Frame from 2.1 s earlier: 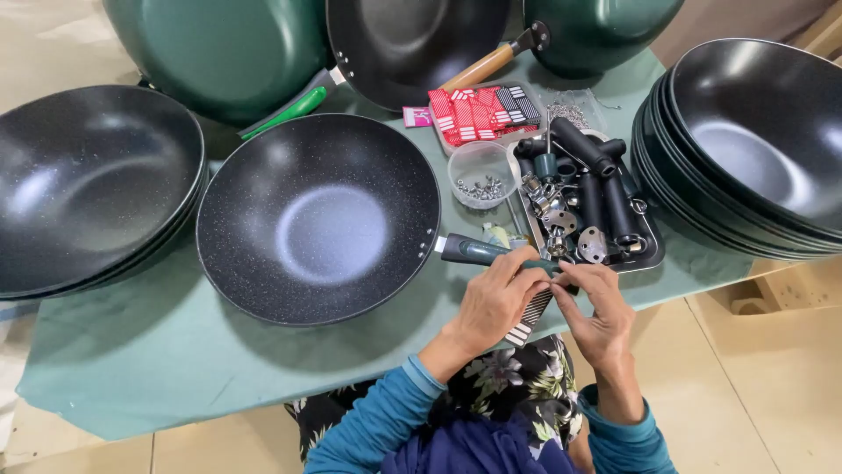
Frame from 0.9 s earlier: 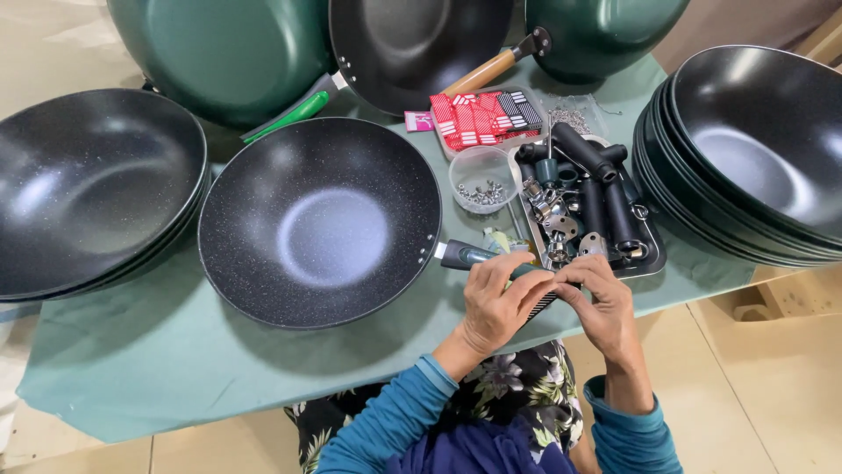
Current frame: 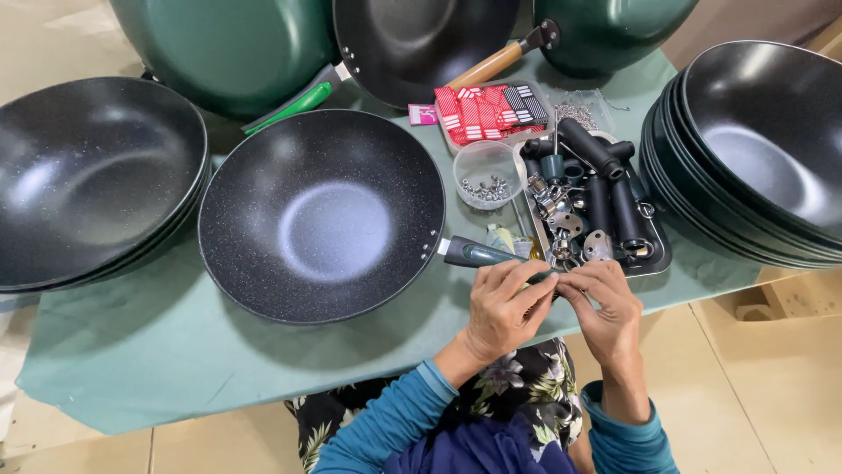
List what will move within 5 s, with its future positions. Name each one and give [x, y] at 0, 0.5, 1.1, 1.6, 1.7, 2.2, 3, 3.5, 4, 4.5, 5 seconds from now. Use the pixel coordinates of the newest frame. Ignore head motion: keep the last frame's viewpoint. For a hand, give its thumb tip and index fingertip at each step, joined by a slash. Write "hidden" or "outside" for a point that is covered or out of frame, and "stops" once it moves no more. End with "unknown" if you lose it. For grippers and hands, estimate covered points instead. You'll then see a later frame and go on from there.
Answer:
left hand: [555, 279]/[561, 276] [557, 276]/[560, 274] [557, 278]/[556, 277] [560, 284]/[560, 282] [560, 282]/[560, 281] [554, 281]/[553, 282] [552, 288]/[548, 289] stops
right hand: [558, 278]/[558, 278] [557, 279]/[559, 278] [558, 282]/[565, 276] [559, 293]/[578, 256] [558, 292]/[575, 258] [556, 289]/[562, 280] stops

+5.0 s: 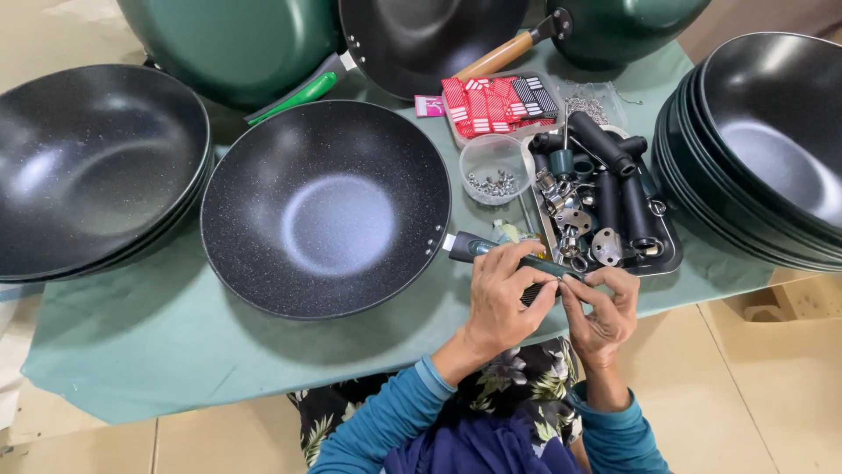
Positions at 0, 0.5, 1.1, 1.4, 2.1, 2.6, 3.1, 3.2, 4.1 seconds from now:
black and white striped hang tag: [531, 295] [533, 295] [534, 298] [534, 303] [549, 311] stops
green and white patterned cloth: [508, 233] [508, 233] [508, 233] [508, 233] [508, 233] [516, 258] [515, 317] [563, 267] [525, 262]
left hand: [554, 278]/[551, 283] [556, 281]/[553, 283] [554, 281]/[550, 281] [552, 278]/[548, 280] [510, 273]/[516, 268] [469, 272]/[474, 265] [452, 260]/[463, 251] [455, 258]/[467, 248] [451, 260]/[467, 257]
right hand: [558, 281]/[568, 276] [560, 280]/[565, 278] [563, 279]/[564, 277] [562, 283]/[565, 278] [593, 277]/[590, 268] [492, 284]/[498, 258] [533, 339]/[525, 308] [569, 296]/[577, 260] [544, 283]/[534, 248]

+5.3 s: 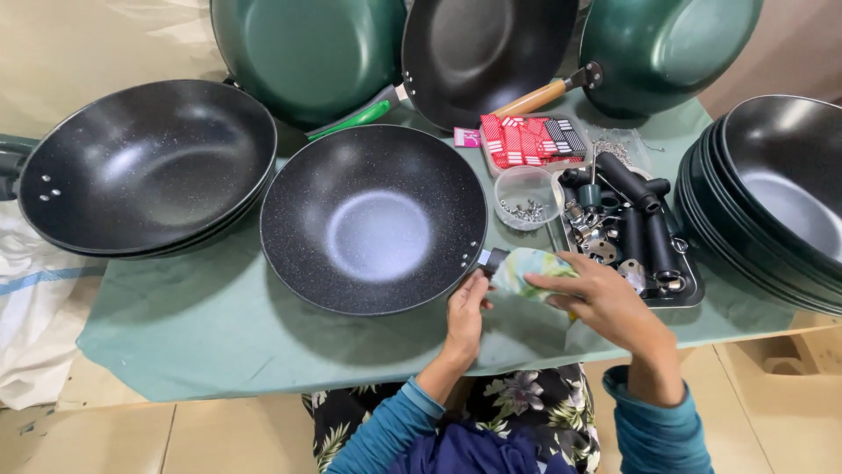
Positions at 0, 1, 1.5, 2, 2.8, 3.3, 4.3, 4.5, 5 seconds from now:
black speckled wok with dark green handle: [374, 220] [378, 220] [376, 222] [378, 218] [381, 216] [387, 224] [385, 219] [382, 219] [395, 228]
green and white patterned cloth: [537, 278] [555, 295] [564, 296] [517, 283] [504, 281] [565, 298] [527, 283] [519, 284] [576, 312]
left hand: [483, 282]/[489, 273] [483, 286]/[489, 274] [484, 285]/[492, 275] [481, 286]/[486, 272] [485, 284]/[495, 277] [487, 286]/[495, 274] [494, 289]/[489, 265] [497, 289]/[488, 264] [501, 293]/[496, 270]
right hand: [553, 300]/[530, 284] [560, 298]/[544, 262] [581, 314]/[555, 299] [516, 288]/[506, 250] [513, 289]/[486, 247] [587, 323]/[571, 322] [537, 300]/[512, 253] [519, 297]/[497, 248] [575, 327]/[543, 280]

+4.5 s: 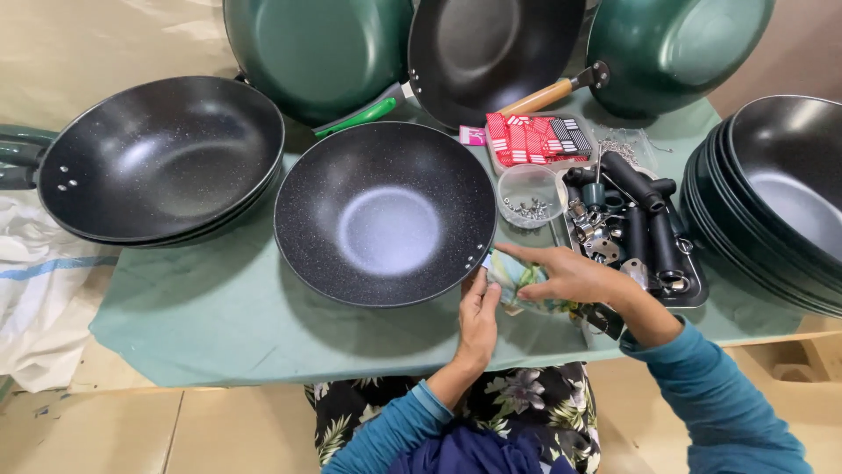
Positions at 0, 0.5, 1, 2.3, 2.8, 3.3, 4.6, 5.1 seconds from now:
black speckled wok with dark green handle: [385, 215] [397, 224] [395, 218] [397, 215] [400, 207] [405, 205] [407, 237] [411, 240]
green and white patterned cloth: [521, 282] [577, 311] [521, 274] [574, 303] [559, 324] [488, 227] [452, 227] [451, 278]
left hand: [500, 287]/[492, 262] [504, 291]/[500, 269] [501, 287]/[500, 268] [508, 291]/[509, 266] [490, 295]/[499, 276] [434, 309]/[436, 298] [277, 263]/[273, 263] [276, 258]/[268, 249]
right hand: [521, 295]/[500, 246] [577, 326]/[546, 278] [534, 293]/[496, 259] [573, 315]/[543, 273] [564, 340]/[526, 305] [490, 249]/[464, 215] [449, 219]/[427, 215] [443, 275]/[423, 290]

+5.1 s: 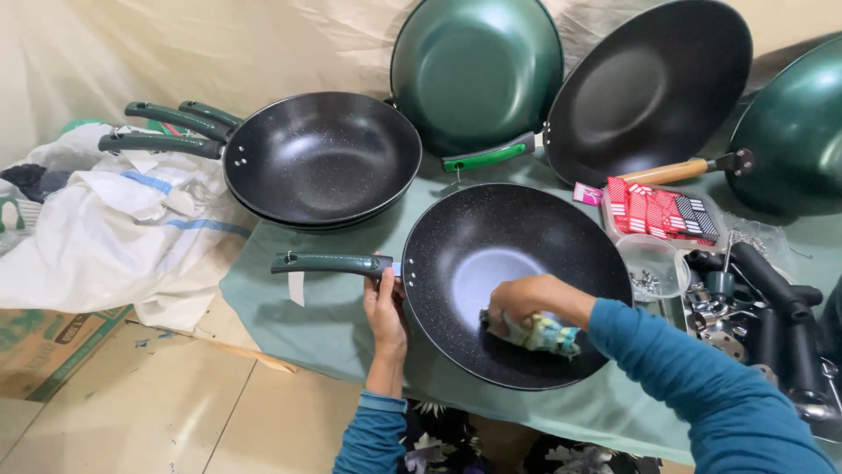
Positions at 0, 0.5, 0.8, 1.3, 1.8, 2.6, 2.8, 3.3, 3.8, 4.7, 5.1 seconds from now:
black speckled wok with dark green handle: [514, 284] [523, 290] [523, 290] [517, 288] [511, 290] [510, 269] [511, 268] [511, 263] [513, 265] [522, 267] [522, 267]
green and white patterned cloth: [534, 332] [454, 297] [436, 288] [463, 243] [534, 188] [439, 268] [484, 232] [468, 311] [436, 277] [501, 333] [537, 278]
left hand: [388, 268]/[381, 258] [396, 272]/[383, 255] [394, 273]/[383, 256] [392, 275]/[380, 257] [385, 280]/[376, 263] [393, 278]/[380, 262] [395, 275]/[383, 257] [400, 272]/[388, 254] [401, 270]/[395, 261] [410, 302]/[406, 305] [528, 293]/[513, 271]
right hand: [527, 326]/[503, 336] [451, 288]/[440, 281] [431, 289]/[419, 281] [461, 237]/[449, 226] [520, 199]/[516, 185] [456, 278]/[432, 275] [499, 255]/[487, 250] [491, 326]/[461, 321] [463, 298]/[427, 280] [507, 339]/[511, 347] [528, 328]/[520, 304]

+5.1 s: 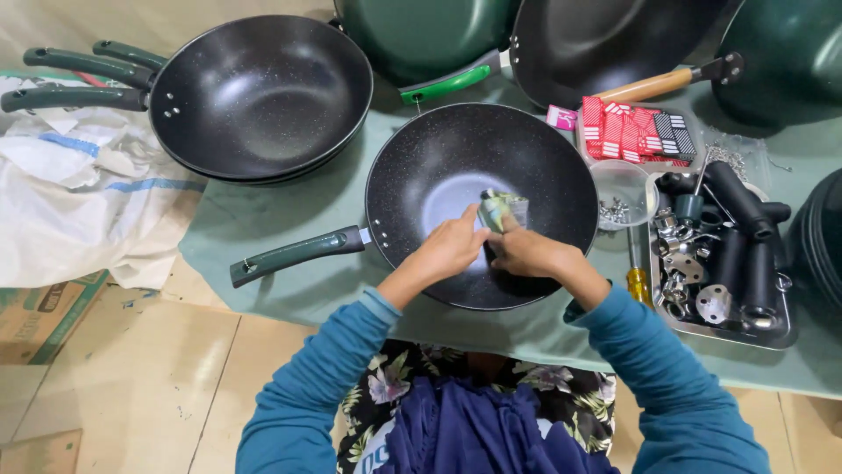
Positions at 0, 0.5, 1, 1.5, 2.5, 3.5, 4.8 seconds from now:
green and white patterned cloth: [501, 215] [509, 240] [472, 158] [540, 163] [537, 139] [525, 231] [483, 189]
left hand: [489, 233]/[475, 209] [508, 267]/[509, 231] [466, 185]/[473, 146] [529, 184]/[544, 151] [524, 165]/[540, 127] [513, 255]/[528, 223] [499, 213]/[483, 181]
right hand: [495, 265]/[488, 241] [573, 215]/[578, 188] [578, 252]/[558, 220] [562, 271]/[549, 248] [563, 263]/[541, 242] stops

